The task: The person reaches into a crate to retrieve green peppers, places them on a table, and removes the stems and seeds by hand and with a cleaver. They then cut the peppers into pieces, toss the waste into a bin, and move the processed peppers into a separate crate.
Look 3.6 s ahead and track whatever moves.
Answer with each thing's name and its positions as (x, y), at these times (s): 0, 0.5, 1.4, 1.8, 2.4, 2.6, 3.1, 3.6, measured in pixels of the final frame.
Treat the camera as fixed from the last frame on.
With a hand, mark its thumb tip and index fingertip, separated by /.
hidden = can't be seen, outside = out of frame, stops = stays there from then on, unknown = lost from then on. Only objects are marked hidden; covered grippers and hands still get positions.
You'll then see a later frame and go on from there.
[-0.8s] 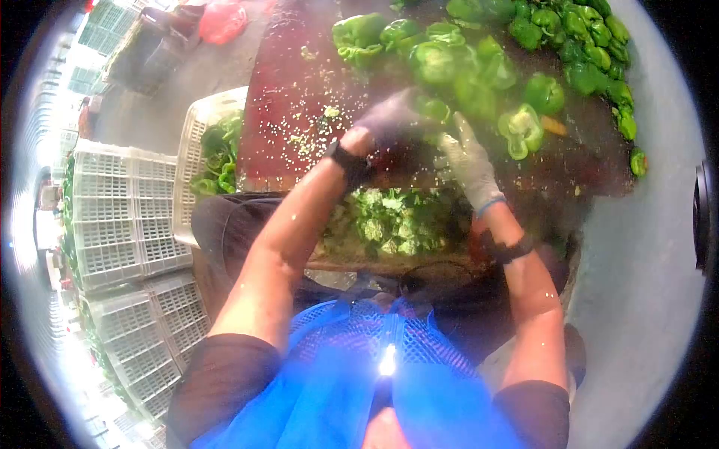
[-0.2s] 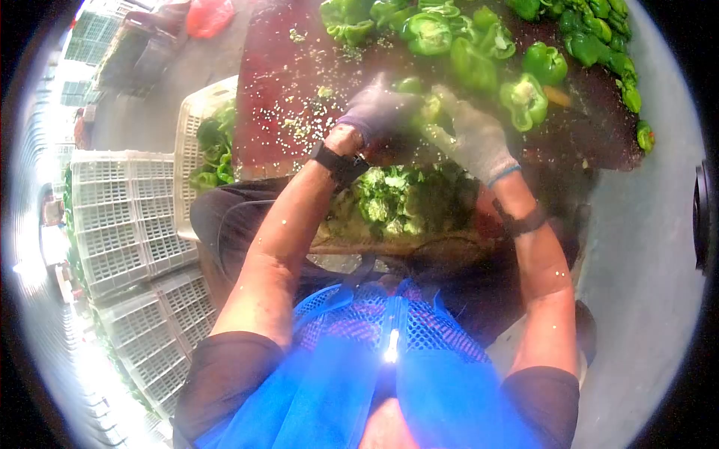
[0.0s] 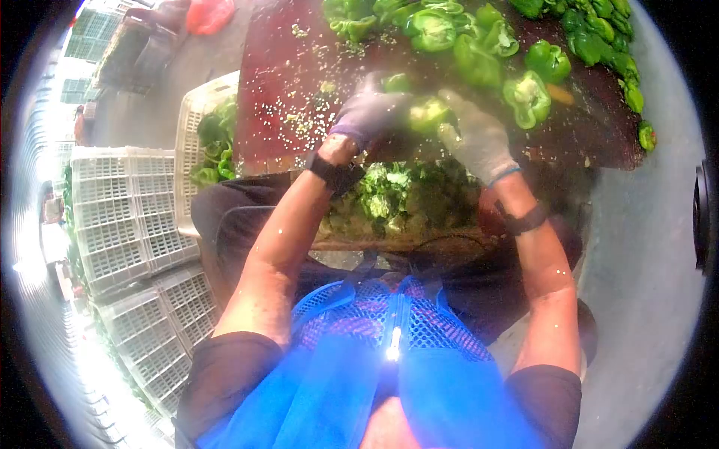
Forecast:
green pepper half: (395, 84) (382, 80) (340, 60) stops
green pepper half: (429, 114) (415, 97) (401, 100) (394, 97) (418, 104) (415, 103) (420, 100) (434, 114)
left hand: (408, 107)/(384, 79) (383, 77)/(389, 73) (409, 105)/(392, 95) (392, 102)/(383, 98) (410, 124)/(404, 109) (412, 124)/(404, 106) (421, 140)/(411, 102) (424, 124)/(424, 108)
right hand: (443, 128)/(446, 93) (437, 120)/(431, 97) (440, 112)/(444, 97) (405, 111)/(417, 97) (415, 114)/(422, 116) (413, 113)/(418, 119) (422, 110)/(421, 115) (446, 106)/(428, 102)

